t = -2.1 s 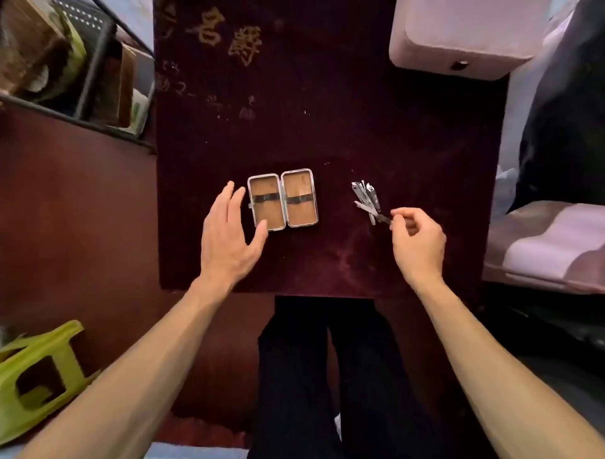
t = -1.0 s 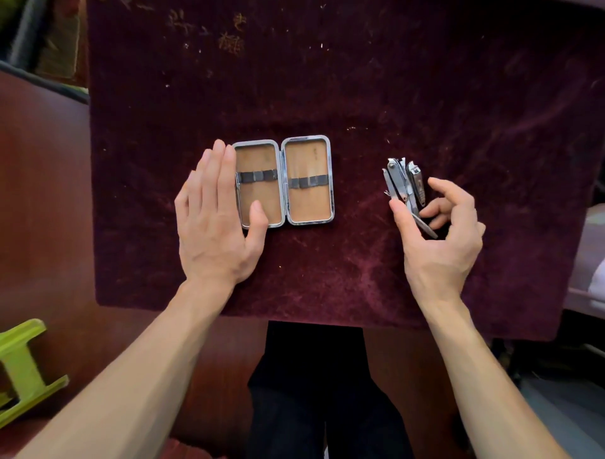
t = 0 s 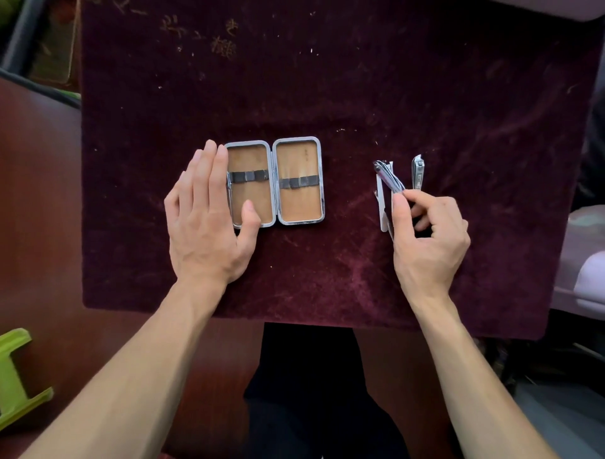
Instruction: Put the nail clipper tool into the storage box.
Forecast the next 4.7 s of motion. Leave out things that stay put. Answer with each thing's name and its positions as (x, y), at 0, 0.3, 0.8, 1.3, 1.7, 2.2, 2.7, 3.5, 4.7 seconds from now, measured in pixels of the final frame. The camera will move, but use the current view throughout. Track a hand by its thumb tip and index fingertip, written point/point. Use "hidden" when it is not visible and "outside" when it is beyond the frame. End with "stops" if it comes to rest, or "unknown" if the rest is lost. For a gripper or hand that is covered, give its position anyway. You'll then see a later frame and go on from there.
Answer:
open metal manicure case: (274, 182) (274, 182) (274, 182) (274, 182) (274, 182) (288, 189) (293, 182) (289, 187) (291, 189)
silver slanted nail clipper: (389, 177) (376, 188) stops
thin metal ear pick: (391, 172) (391, 172) (391, 172) (391, 172) (391, 172) (394, 196) (396, 183) (332, 200) (323, 176)
left hand: (242, 202)/(212, 149) (243, 203)/(213, 149) (243, 201)/(212, 149) (243, 201)/(212, 149) (243, 201)/(211, 148) (257, 205)/(227, 156) (249, 204)/(225, 159) (250, 205)/(228, 153) (246, 202)/(231, 154)
right hand: (401, 198)/(399, 197) (392, 208)/(391, 208) (406, 207)/(403, 194) (414, 209)/(412, 197) (395, 214)/(405, 199) (403, 211)/(399, 209) (411, 204)/(406, 202) (355, 227)/(354, 235) (331, 202)/(335, 232)

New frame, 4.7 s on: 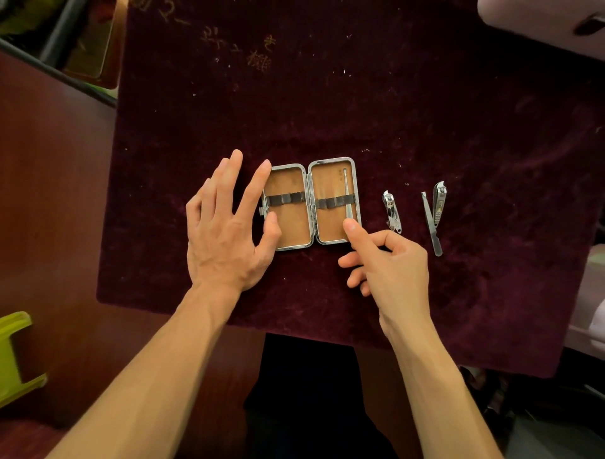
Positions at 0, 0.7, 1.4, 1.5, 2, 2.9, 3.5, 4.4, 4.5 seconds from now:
slim metal cuticle pick: (406, 250) (406, 250) (406, 250) (406, 250) (400, 247) (363, 241) (348, 235) (339, 208) (339, 206)
right hand: (351, 221)/(352, 250) (354, 221)/(354, 251) (361, 224)/(357, 252) (374, 238)/(371, 257) (414, 276)/(418, 263) (374, 268)/(374, 264) (354, 263)/(353, 264) (344, 233)/(363, 227) (343, 231)/(364, 224)

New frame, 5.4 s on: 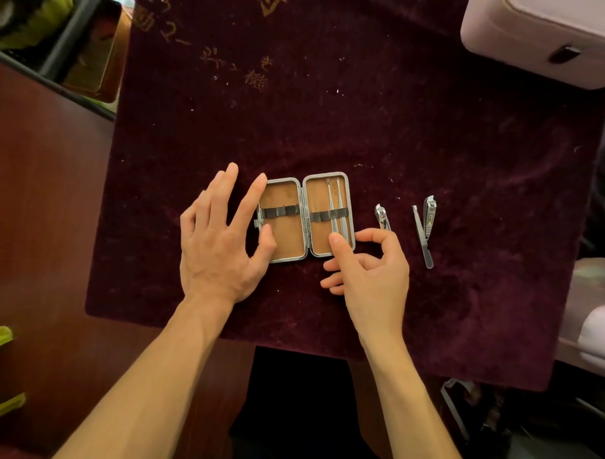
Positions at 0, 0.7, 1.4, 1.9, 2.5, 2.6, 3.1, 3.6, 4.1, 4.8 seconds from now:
flat metal nail file: (423, 238) (423, 238) (423, 238) (423, 238) (423, 238) (422, 234) (417, 239) (332, 250) (330, 240) (324, 213)
right hand: (336, 233)/(353, 234) (346, 234)/(350, 235) (338, 236)/(353, 234) (338, 236)/(353, 234) (429, 261)/(443, 247) (426, 261)/(440, 247) (426, 263)/(430, 263) (343, 273)/(343, 272) (335, 264)/(336, 268) (326, 233)/(353, 227)

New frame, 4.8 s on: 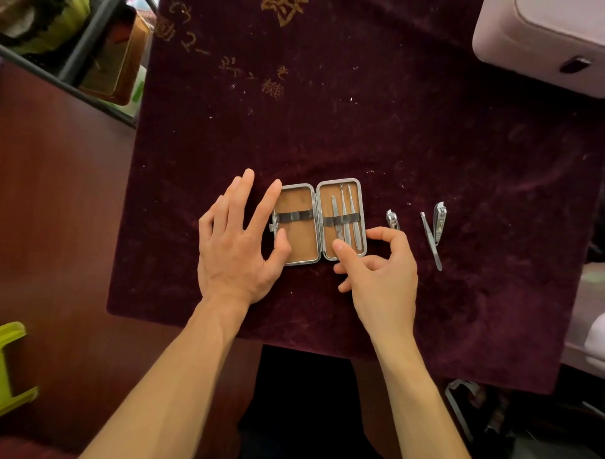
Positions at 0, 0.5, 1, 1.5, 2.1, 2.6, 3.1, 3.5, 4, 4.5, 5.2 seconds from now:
metal tweezers: (431, 241) (431, 241) (431, 241) (431, 241) (431, 241) (431, 239) (404, 241) (334, 256) (332, 250) (330, 237) (332, 235)
right hand: (339, 238)/(365, 232) (343, 238)/(365, 231) (343, 232)/(366, 231) (345, 231)/(368, 230) (432, 262)/(449, 248) (434, 259)/(438, 259) (408, 266)/(407, 267) (343, 279)/(346, 265) (343, 274)/(343, 256) (339, 261)/(340, 243) (337, 271)/(339, 240)

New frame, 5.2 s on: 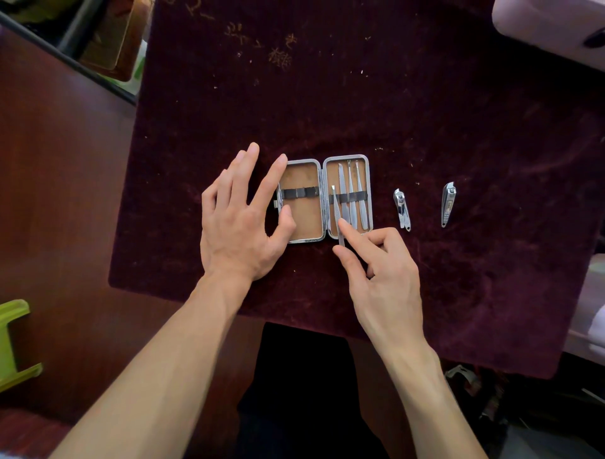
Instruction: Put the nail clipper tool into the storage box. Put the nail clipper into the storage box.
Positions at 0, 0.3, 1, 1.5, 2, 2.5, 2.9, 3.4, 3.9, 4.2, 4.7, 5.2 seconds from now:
silver straight nail clipper: (448, 204) (448, 204) (448, 204) (448, 204) (448, 204) (448, 204) (448, 204) (448, 204) (448, 204) (448, 204) (434, 183) (302, 195)
metal tweezers: (337, 213) (335, 198) (336, 187) (335, 182) (337, 181) (336, 180) (335, 177) (331, 188) stops
left hand: (280, 206)/(273, 157) (281, 206)/(273, 157) (281, 208)/(273, 157) (282, 207)/(273, 157) (282, 207)/(273, 158) (282, 208)/(273, 159) (282, 208)/(273, 159) (281, 205)/(263, 155) (286, 209)/(264, 164) (285, 207)/(266, 165) (287, 195)/(265, 151) (307, 235)/(322, 214)
right hand: (342, 250)/(345, 218) (338, 240)/(342, 207) (336, 235)/(336, 204) (337, 234)/(335, 198) (334, 234)/(330, 198) (333, 239)/(330, 200) (337, 238)/(334, 197) (402, 216)/(418, 190) (401, 210)/(405, 202) (420, 201)/(433, 194) (431, 191)/(436, 186) (306, 210)/(307, 210)

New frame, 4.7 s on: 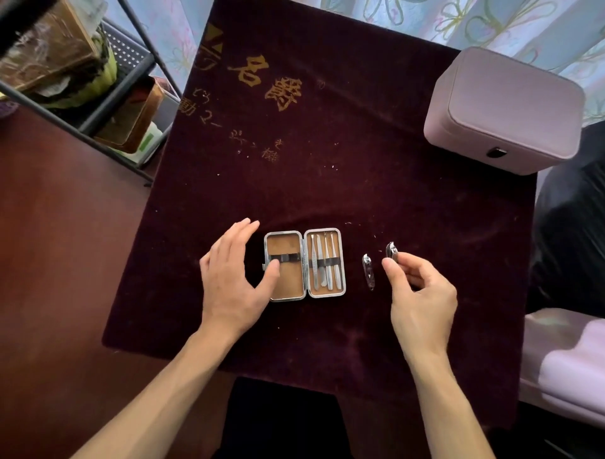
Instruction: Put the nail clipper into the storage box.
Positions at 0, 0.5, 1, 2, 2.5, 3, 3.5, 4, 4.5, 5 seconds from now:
silver straight nail clipper: (391, 253) (278, 270) (254, 281) (271, 245) (270, 236) (270, 243) (273, 256) (273, 260) (277, 254) (278, 257)
left hand: (274, 262)/(256, 225) (291, 297)/(303, 280) (263, 290)/(272, 282) (273, 264)/(281, 254) (291, 299)/(258, 253) (292, 295)/(256, 250) (291, 294)/(256, 249) (291, 294)/(256, 249) (288, 294)/(258, 251) (284, 294)/(258, 249)
right hand: (390, 259)/(393, 255) (290, 277)/(290, 277) (275, 277)/(269, 270) (282, 220)/(274, 217) (283, 214)/(273, 211) (278, 220)/(268, 220) (280, 227)/(270, 228) (284, 236)/(275, 236) (280, 273)/(279, 270) (282, 276)/(288, 255)

